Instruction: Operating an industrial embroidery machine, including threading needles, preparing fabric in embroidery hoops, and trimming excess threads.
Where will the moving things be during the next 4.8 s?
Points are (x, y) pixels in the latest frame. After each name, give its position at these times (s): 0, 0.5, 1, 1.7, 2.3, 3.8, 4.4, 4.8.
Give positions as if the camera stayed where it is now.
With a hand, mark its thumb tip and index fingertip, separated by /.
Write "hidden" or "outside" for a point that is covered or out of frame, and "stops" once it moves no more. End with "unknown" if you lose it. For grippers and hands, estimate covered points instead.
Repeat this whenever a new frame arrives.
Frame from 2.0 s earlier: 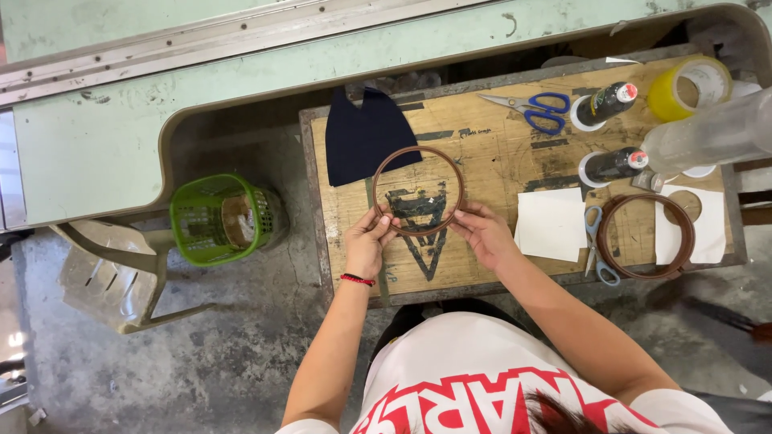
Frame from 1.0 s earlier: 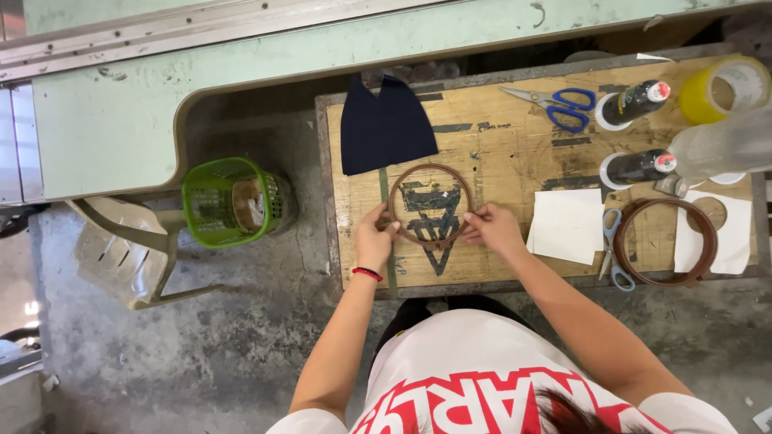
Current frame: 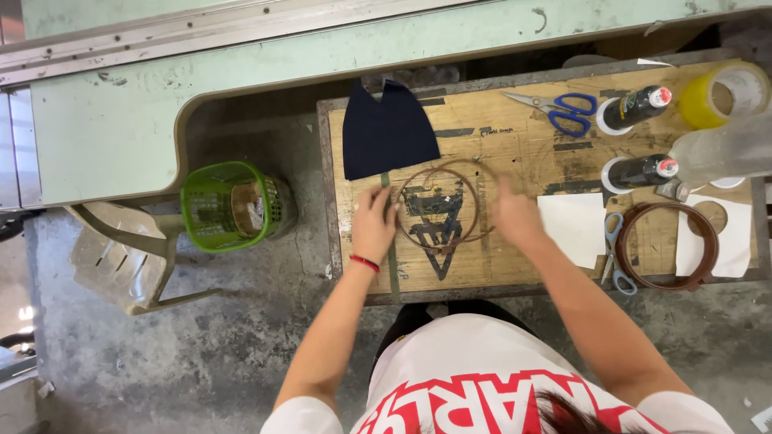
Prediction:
brown inner embroidery hoop ring: (464, 199) (526, 186) (526, 186) (526, 186) (526, 186) (436, 207) stops
navy fabric cap panel: (388, 133) (390, 126) (401, 141) (448, 214) (438, 221) (435, 215) stops
left hand: (397, 204)/(392, 187) (393, 175)/(392, 151) (389, 140)/(389, 142) (396, 199)/(407, 190) (403, 221)/(395, 214) (394, 216)/(392, 216) (398, 216)/(398, 197) (401, 217)/(397, 196)
right hand: (493, 206)/(496, 187) (569, 210)/(590, 191) (546, 205)/(564, 175) (479, 201)/(471, 187) (473, 224)/(483, 222) (461, 242)/(456, 243) (471, 216)/(474, 193) (469, 219)/(473, 194)

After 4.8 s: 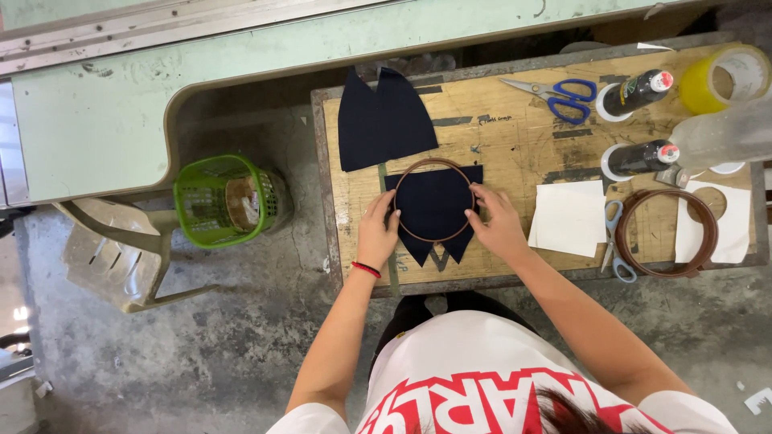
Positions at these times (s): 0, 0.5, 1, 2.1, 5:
brown outer embroidery hoop ring: (433, 200) (433, 200) (433, 200) (433, 200) outside
brown inner embroidery hoop ring: (433, 200) (436, 198) (437, 196) (435, 194) outside
navy fabric cap panel: (433, 209) (433, 209) (433, 209) (433, 207) outside
left hand: (399, 211)/(395, 190) (423, 240)/(399, 186) stops
right hand: (468, 212)/(472, 187) (453, 237)/(467, 197) (457, 234)/(468, 211) (457, 230)/(462, 214) outside

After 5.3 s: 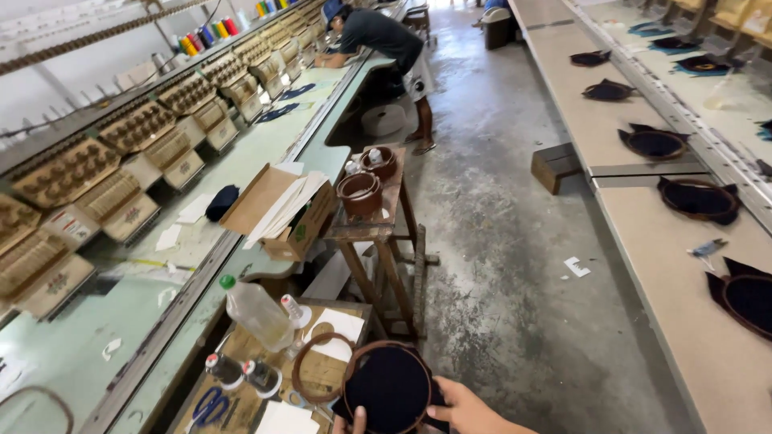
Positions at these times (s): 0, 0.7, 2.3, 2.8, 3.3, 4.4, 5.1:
brown outer embroidery hoop ring: (387, 387) (397, 400) outside outside hidden hidden hidden
brown inner embroidery hoop ring: (387, 387) (400, 399) outside outside hidden hidden hidden
navy fabric cap panel: (388, 389) (401, 405) outside outside hidden hidden hidden
light blue-handled scissors: (313, 406) (313, 406) hidden hidden outside hidden (641, 257)
left hand: (360, 402)/(330, 375) outside/(373, 431) unknown
right hand: (423, 399)/(413, 375) (428, 417)/(422, 392) outside outside outside (572, 361)/(583, 349) (643, 255)/(640, 263)

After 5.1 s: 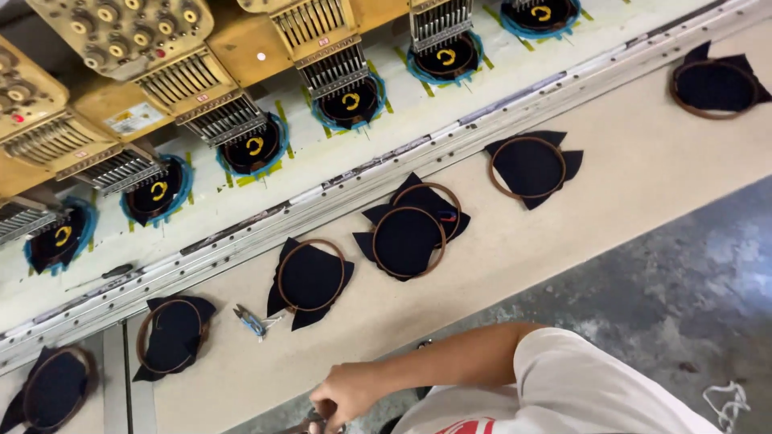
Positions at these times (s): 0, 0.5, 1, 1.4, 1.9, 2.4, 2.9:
light blue-handled scissors: (316, 422) (229, 417) outside outside outside outside outside
right hand: (324, 432)/(326, 420) (243, 426)/(239, 408) outside outside outside outside outside

